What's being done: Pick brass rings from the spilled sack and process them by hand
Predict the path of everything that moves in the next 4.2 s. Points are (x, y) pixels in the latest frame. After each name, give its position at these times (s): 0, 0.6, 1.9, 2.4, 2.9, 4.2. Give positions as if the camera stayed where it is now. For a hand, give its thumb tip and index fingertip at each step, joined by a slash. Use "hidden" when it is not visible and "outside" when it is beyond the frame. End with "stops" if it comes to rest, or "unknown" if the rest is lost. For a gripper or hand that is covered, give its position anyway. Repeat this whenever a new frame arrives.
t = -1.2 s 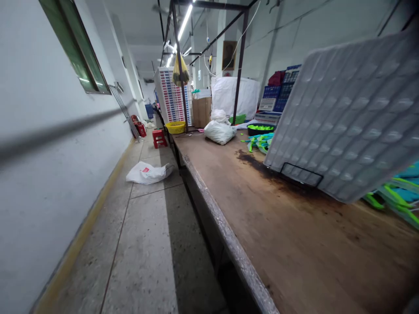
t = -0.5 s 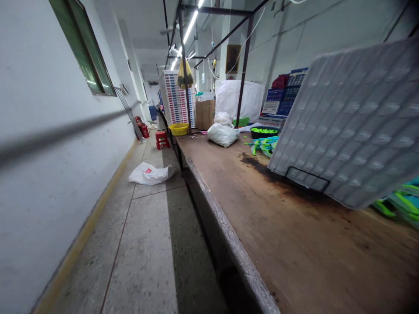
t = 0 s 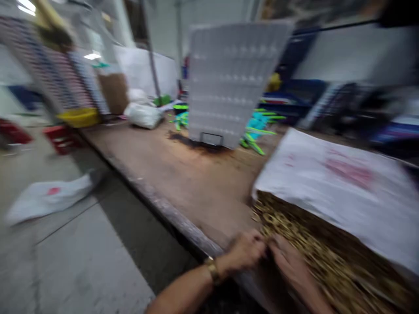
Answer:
small white-handled trimming knife: hidden (295, 275) (320, 269) (326, 277) (333, 285) (329, 287)
left hand: (271, 243)/(271, 250) (296, 266)/(287, 270) unknown
right hand: (269, 237)/(267, 241) (301, 286)/(288, 275) (323, 276)/(311, 267) (361, 266)/(345, 263) (329, 287)/(315, 272) (313, 274)/(305, 281)

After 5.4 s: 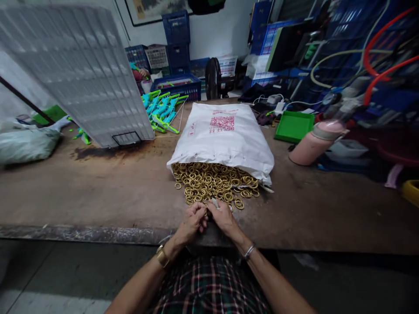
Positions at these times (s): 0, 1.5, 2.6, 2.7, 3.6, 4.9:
small white-handled trimming knife: (215, 203) (205, 214) (209, 208) (207, 209) (207, 207) (204, 207)
handful of brass rings: (202, 222) (193, 228) (186, 232) (188, 230) (189, 229) (184, 230)
left hand: (208, 206)/(207, 212) (198, 209)/(197, 216) (193, 209)/(193, 214) (195, 210)/(196, 214) (197, 210)/(198, 216) (186, 218)/(188, 226)
right hand: (208, 202)/(210, 210) (211, 219)/(204, 215) (200, 209)/(199, 212) (199, 208)/(198, 212) (199, 207)/(201, 214) (207, 212)/(203, 209)

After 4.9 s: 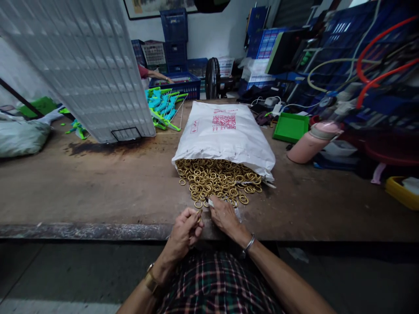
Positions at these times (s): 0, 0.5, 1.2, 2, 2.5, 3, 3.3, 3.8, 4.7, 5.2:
small white-handled trimming knife: (210, 202) (202, 197) (220, 197) (216, 202) (210, 210) (208, 213) (211, 206) (198, 205) (212, 203) (208, 206)
handful of brass rings: (196, 224) (184, 220) hidden hidden hidden hidden (186, 232) (176, 224) (191, 219) hidden
brass ring: hidden hidden (209, 203) (206, 210) (205, 210) (202, 212) (193, 215) hidden hidden hidden
left hand: (198, 212)/(198, 220) (187, 204)/(190, 209) (205, 208)/(209, 204) (205, 209)/(204, 217) (201, 209)/(200, 215) (199, 212)/(199, 219) (189, 215)/(190, 222) (179, 208)/(181, 210) (202, 214)/(205, 212) (202, 212)/(202, 217)
right hand: (214, 207)/(209, 205) (207, 200)/(202, 198) (209, 198)/(211, 200) (206, 203)/(208, 211) (212, 214)/(207, 216) (213, 219)/(204, 214) (213, 211)/(208, 210) (201, 208)/(198, 202) (201, 210)/(205, 209) (202, 207)/(205, 214)

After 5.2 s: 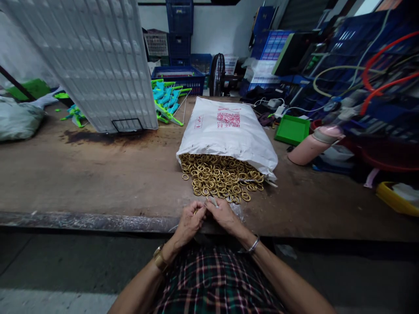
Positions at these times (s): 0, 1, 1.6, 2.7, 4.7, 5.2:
small white-handled trimming knife: (212, 201) (208, 208) (208, 210) (178, 176) (184, 188) (202, 188)
left hand: (207, 207)/(206, 212) (206, 206)/(204, 211) (205, 207)/(202, 213) (171, 201)/(175, 205) unknown
right hand: (206, 202)/(209, 209) (214, 213)/(207, 212) (213, 214)/(207, 212) (183, 175)/(183, 176) (192, 191)/(190, 191) (198, 194)/(194, 192)

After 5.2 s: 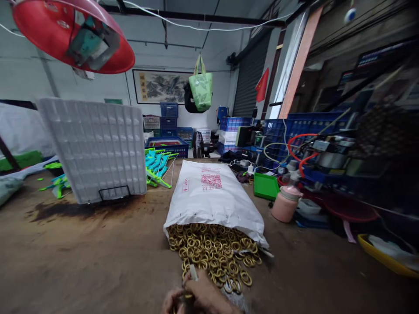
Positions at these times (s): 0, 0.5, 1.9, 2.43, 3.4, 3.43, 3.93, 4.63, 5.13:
small white-handled trimming knife: (194, 273) (208, 284) (216, 312) (236, 293) (255, 282) (252, 281) (239, 272) outside (235, 305)
brass ring: (187, 297) hidden (210, 310) outside hidden hidden hidden hidden hidden
right hand: (189, 285)/(184, 281) (202, 283)/(201, 293) outside (239, 298)/(234, 296) (250, 280)/(245, 274) (248, 280)/(243, 275) (239, 272)/(238, 277) (228, 312)/outside (226, 303)/outside

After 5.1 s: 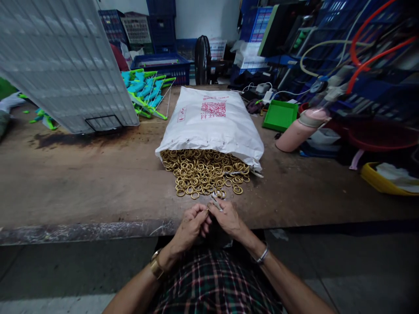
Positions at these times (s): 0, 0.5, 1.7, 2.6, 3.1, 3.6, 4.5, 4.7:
small white-handled trimming knife: (217, 205) (213, 213) (225, 194) (222, 197) (219, 199) (217, 201) (228, 191) (223, 191)
brass ring: (208, 210) (207, 209) (202, 209) hidden hidden hidden (195, 218) (195, 218)
brass ring: hidden hidden hidden (211, 205) (207, 203) (207, 203) (201, 206) (201, 207)
left hand: (209, 209)/(209, 217) (208, 208)/(208, 213) (204, 206)/(206, 206) (211, 208)/(213, 206) (208, 203)/(207, 210) (205, 203)/(204, 209) (202, 202)/(206, 209) (202, 203)/(203, 203)
right hand: (209, 204)/(212, 213) (215, 216)/(211, 218) (226, 195)/(223, 192) (209, 201)/(209, 201) unknown

